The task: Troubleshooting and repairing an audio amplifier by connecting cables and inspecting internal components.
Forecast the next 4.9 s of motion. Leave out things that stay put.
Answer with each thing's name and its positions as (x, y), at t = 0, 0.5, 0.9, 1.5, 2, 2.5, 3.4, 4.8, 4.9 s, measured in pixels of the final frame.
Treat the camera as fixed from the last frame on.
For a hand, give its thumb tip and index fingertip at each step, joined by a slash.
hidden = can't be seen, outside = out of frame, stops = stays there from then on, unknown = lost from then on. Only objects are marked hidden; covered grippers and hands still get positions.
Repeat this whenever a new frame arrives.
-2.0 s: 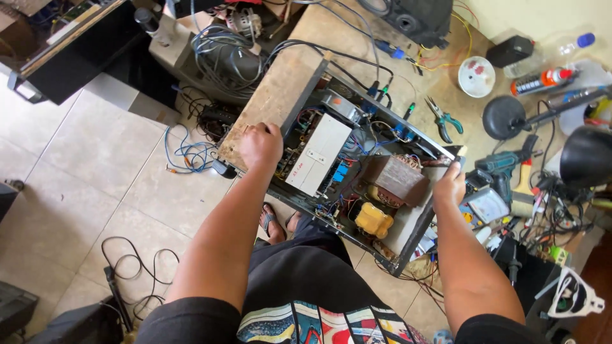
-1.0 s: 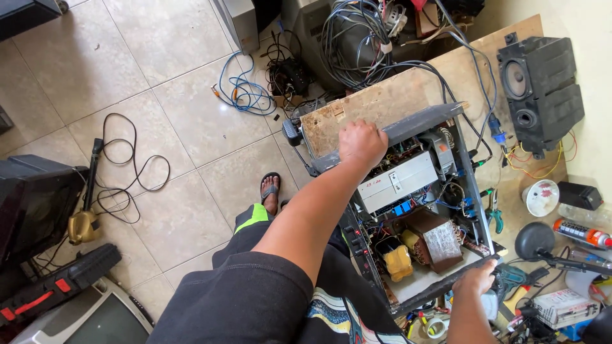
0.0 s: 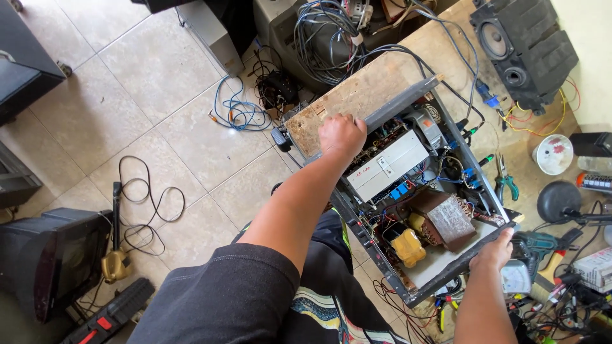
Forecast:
left hand: (358, 118)/(352, 131) (359, 118)/(352, 130) (358, 119)/(351, 129) (358, 118)/(352, 130) (360, 121)/(352, 132) (356, 127)/(345, 133) (359, 131)/(350, 137) stops
right hand: (512, 230)/(507, 241) (512, 229)/(502, 241) (512, 229)/(506, 240) (515, 230)/(499, 240) (513, 230)/(495, 238) stops

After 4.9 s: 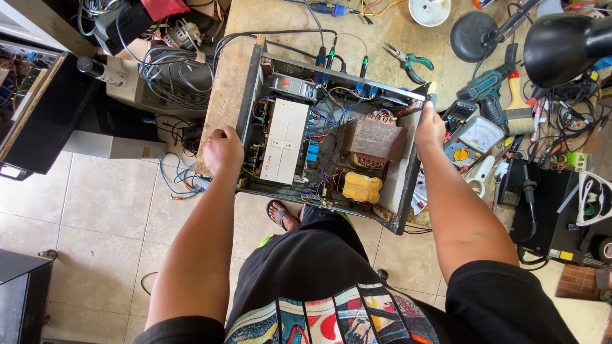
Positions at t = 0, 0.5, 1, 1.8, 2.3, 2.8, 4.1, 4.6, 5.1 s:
right hand: (428, 102)/(423, 112) (428, 101)/(424, 111) (428, 101)/(425, 111) (429, 100)/(426, 111) (429, 101)/(425, 111) (428, 101)/(425, 110) (363, 61)/(366, 62) (327, 50)/(329, 52) (326, 46)/(330, 50)

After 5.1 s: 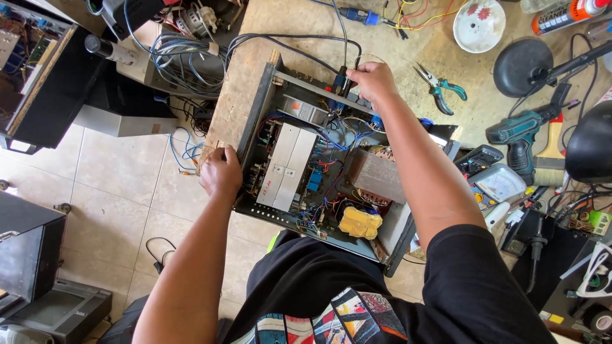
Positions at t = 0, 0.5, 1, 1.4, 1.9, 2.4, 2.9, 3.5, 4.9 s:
right hand: (348, 70)/(352, 75) (348, 69)/(352, 76) (347, 71)/(353, 74) (344, 75)/(357, 87) (343, 79)/(356, 81) (343, 85)/(352, 89) (335, 89)/(354, 89) (343, 85)/(356, 82) (351, 69)/(356, 80)

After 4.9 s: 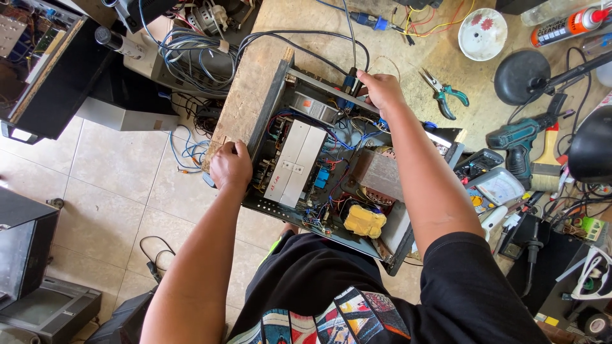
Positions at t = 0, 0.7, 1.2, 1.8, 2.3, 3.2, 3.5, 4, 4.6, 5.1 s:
left hand: (239, 143)/(239, 153) (237, 143)/(242, 153) (236, 142)/(240, 149) (194, 187)/(198, 184) (164, 301)/(161, 303) (163, 282)/(160, 280) (165, 284)/(162, 282) (164, 276)/(161, 274) (189, 268)/(186, 267) (181, 205)/(183, 205)
right hand: (360, 72)/(363, 83) (417, 72)/(412, 75) (447, 128)/(442, 124) (323, 247)/(322, 249) (311, 221)/(314, 220) (327, 222)/(318, 216) (320, 220)/(322, 220) (317, 219)/(322, 223) (320, 261)/(329, 258) (415, 277)/(414, 273)

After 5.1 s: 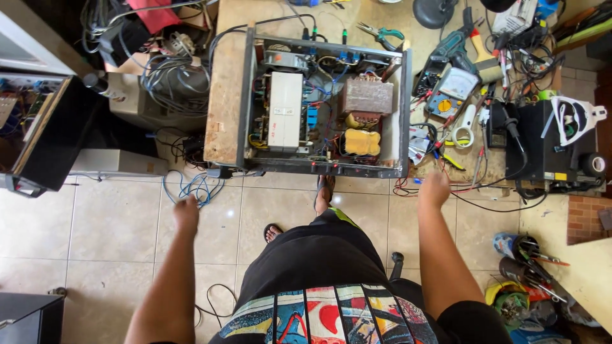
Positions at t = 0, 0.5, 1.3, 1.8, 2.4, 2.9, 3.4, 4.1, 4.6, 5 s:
left hand: (194, 198)/(196, 202) (233, 73)/(231, 91) (238, 75)/(236, 98) (274, 119)/(272, 118) (299, 176)/(289, 179) (309, 175)/(302, 180) (311, 167)/(297, 164) (292, 133)/(288, 120) (272, 40)/(266, 30) (311, 35)/(302, 29)
right hand: (428, 173)/(426, 177) (402, 93)/(406, 93) (408, 92)/(410, 93) (408, 90)/(415, 91) (407, 89)/(417, 89) (406, 90)/(407, 93) (401, 89)/(406, 92) (402, 92)/(402, 98) (406, 92)/(408, 97) (406, 87)/(411, 92)

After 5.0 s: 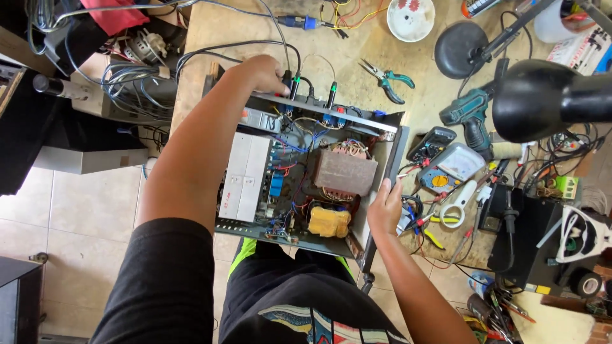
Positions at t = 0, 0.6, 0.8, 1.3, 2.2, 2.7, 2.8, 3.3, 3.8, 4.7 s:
blue and black speaker plug on a grey cable: (287, 82) (287, 82) (288, 83) (286, 81) (336, 45) (336, 79) (333, 83) (334, 88) (335, 87) (332, 96)
left hand: (287, 91)/(281, 74) (287, 96)/(283, 84) (286, 96)/(283, 84) (288, 94)/(284, 82) (335, 64)/(336, 45) (214, 33)/(190, 8) (194, 45)/(169, 36) (186, 46)/(181, 56) (185, 51)/(183, 65) (181, 57)/(185, 75)
right hand: (389, 181)/(399, 177) (388, 178)/(390, 176) (388, 178)/(390, 177) (389, 180)/(393, 177) (375, 71)/(374, 69) (338, 65)/(338, 72) (334, 68)/(334, 76) (334, 74)/(331, 77) (334, 75)/(331, 78) (333, 81)/(339, 89)

